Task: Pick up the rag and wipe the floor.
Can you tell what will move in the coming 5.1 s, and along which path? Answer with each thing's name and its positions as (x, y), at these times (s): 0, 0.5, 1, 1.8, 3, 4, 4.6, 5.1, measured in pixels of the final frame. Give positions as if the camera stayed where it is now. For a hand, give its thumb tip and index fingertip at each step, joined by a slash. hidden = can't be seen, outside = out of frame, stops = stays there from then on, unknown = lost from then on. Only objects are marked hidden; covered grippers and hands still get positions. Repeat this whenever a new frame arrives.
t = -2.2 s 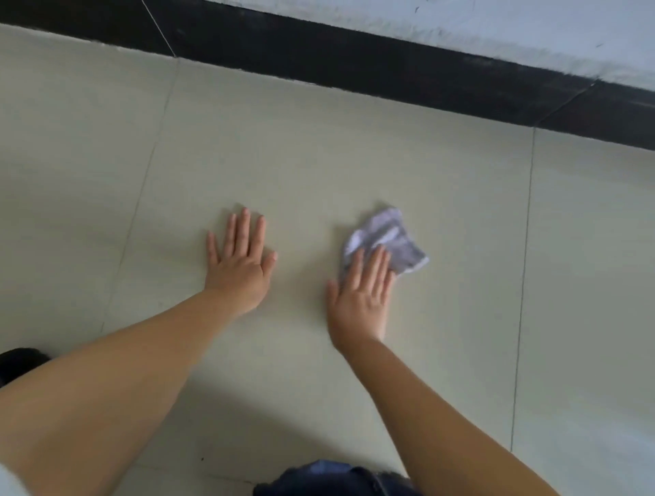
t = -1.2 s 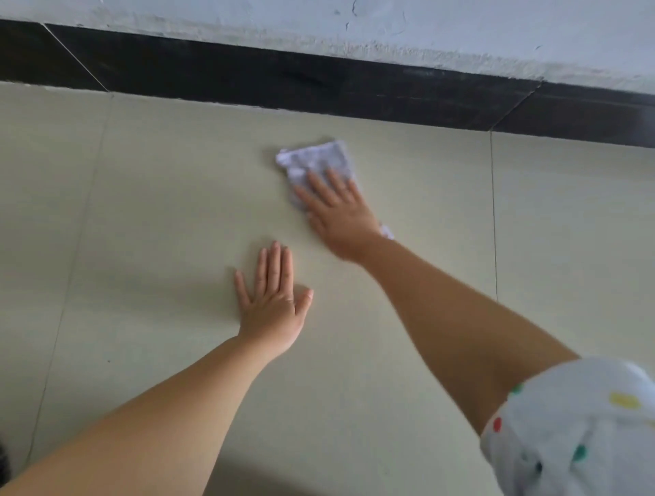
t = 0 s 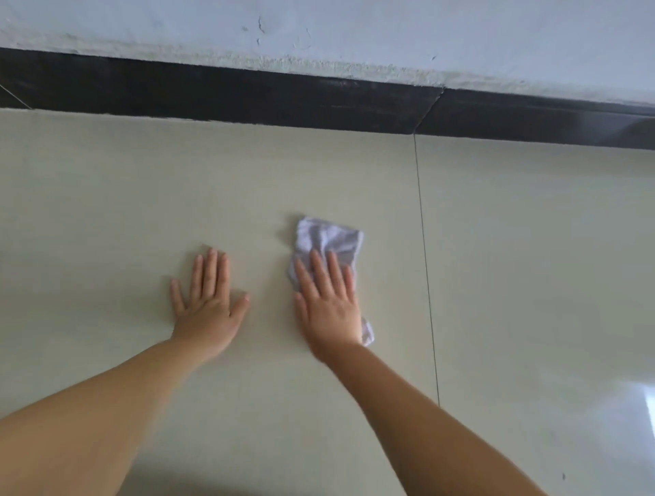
light purple rag: (326, 258) (540, 302) (427, 332) (546, 301) (425, 289) (454, 354) (449, 264) (504, 167)
left hand: (247, 290)/(218, 252) (299, 319)/(299, 273) (334, 323)/(343, 281) (368, 288)/(368, 260) (359, 301)/(362, 255) (443, 295)/(404, 262) (422, 285)/(397, 258) (430, 278)/(405, 250)
right hand: (301, 291)/(304, 262) (498, 299)/(517, 284) (417, 371)/(407, 334) (497, 315)/(517, 289) (435, 328)/(415, 308) (486, 404)/(451, 381) (458, 309)/(433, 281) (483, 193)/(478, 168)

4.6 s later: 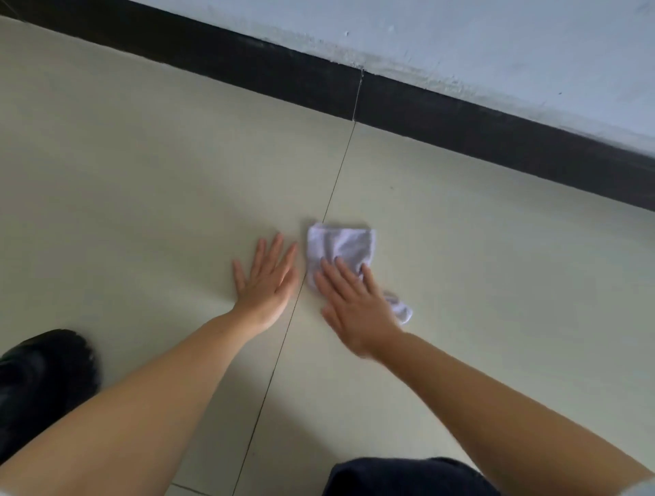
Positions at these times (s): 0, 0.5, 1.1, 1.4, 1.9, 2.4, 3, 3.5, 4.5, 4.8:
light purple rag: (341, 259) (436, 178) (385, 223) (567, 231) (375, 324) (532, 338) (625, 392) (420, 327) (575, 227) (576, 227)
left hand: (294, 267)/(293, 238) (311, 265)/(299, 231) (359, 285)/(351, 249) (356, 289)/(351, 247) (348, 274)/(352, 245) (329, 297)/(337, 263) (365, 327)/(377, 287) (375, 321)/(374, 283) (393, 336)/(372, 285) (389, 279)/(380, 237)
right hand: (326, 304)/(325, 272) (404, 199)/(413, 173) (363, 258)/(362, 225) (533, 248)/(546, 224) (348, 364)/(349, 333) (472, 339)/(492, 328) (569, 384)/(595, 366) (396, 358)/(396, 330) (531, 253)/(543, 225) (528, 254)/(542, 226)

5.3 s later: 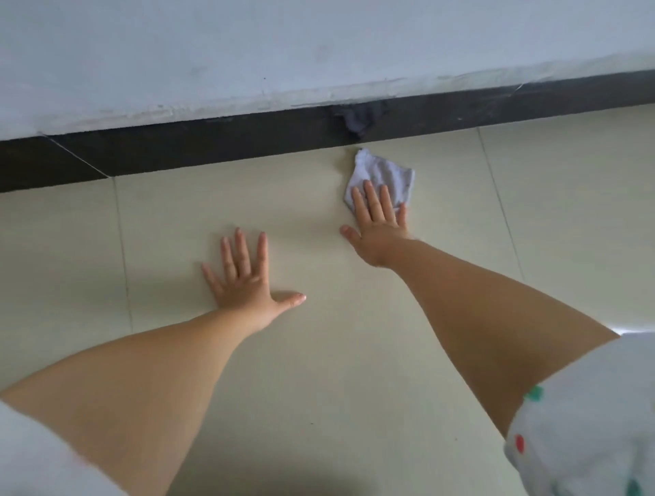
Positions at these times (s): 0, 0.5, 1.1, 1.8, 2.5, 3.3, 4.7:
light purple rag: (380, 184) (361, 300) (351, 283) (398, 382) (410, 368) (410, 169) (500, 308)
left hand: (306, 294)/(259, 232) (304, 293)/(257, 235) (307, 303)/(278, 263) (335, 318)/(312, 290) (348, 323)/(312, 294) (341, 318)/(309, 293) (407, 320)/(384, 292)
right hand: (345, 224)/(356, 188) (338, 348)/(332, 306) (360, 325)/(333, 301) (445, 402)/(411, 395) (454, 404)/(418, 390) (399, 205)/(388, 175) (509, 346)/(488, 314)

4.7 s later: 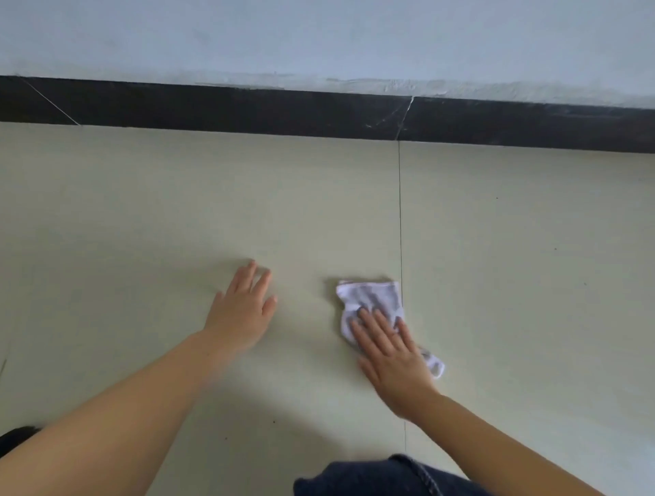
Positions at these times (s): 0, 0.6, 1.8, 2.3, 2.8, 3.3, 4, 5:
light purple rag: (370, 312) (334, 341) (427, 232) (530, 229) (481, 243) (516, 179) (347, 420) (475, 237)
left hand: (272, 295)/(265, 267) (282, 293)/(267, 265) (371, 298)/(317, 255) (372, 301)/(316, 254) (348, 305)/(318, 256) (342, 308)/(313, 257) (317, 294)/(311, 258) (231, 330)/(229, 295)
right hand: (363, 349)/(360, 316) (336, 378)/(327, 347) (397, 256)/(403, 231) (500, 253)/(507, 228) (491, 244)/(471, 226) (526, 219)/(500, 177) (372, 417)/(348, 414) (445, 261)/(462, 239)

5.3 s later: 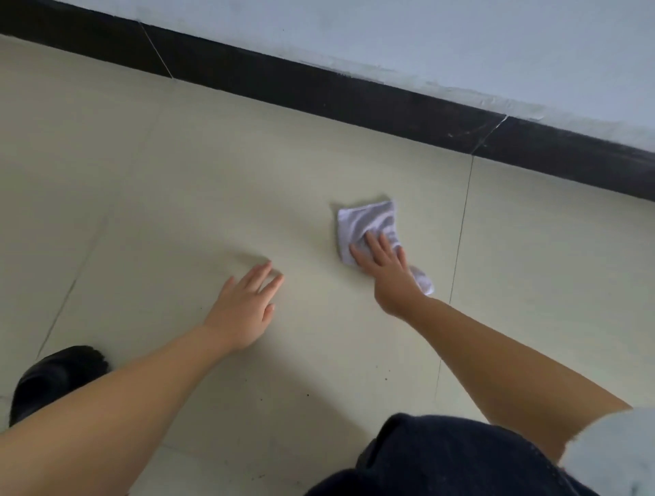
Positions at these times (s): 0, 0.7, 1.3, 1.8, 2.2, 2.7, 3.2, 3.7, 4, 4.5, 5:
light purple rag: (368, 234) (450, 334) hidden hidden hidden hidden hidden hidden hidden hidden hidden
left hand: (271, 301)/(279, 271) (264, 270)/(293, 221) unknown
right hand: (391, 278)/(354, 238) (504, 363)/(451, 323) unknown

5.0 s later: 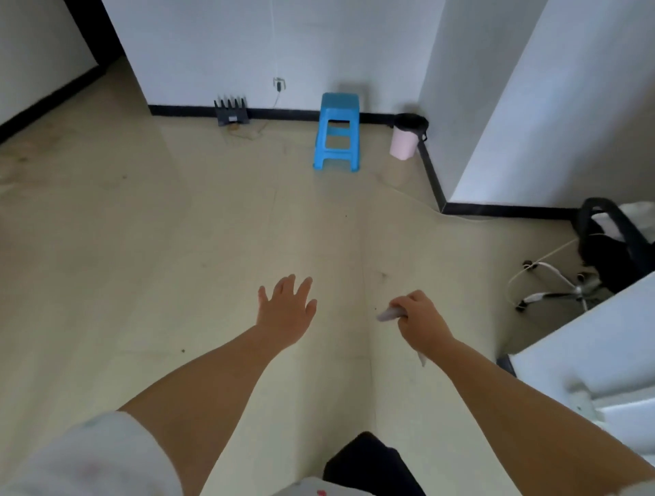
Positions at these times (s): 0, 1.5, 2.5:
light purple rag: (392, 313) (366, 89) (351, 84)
left hand: (311, 297)/(307, 273) (332, 82)/(328, 81) (337, 87)/(335, 88)
right hand: (408, 317)/(393, 308) (371, 88)/(367, 89) (356, 83)/(352, 85)

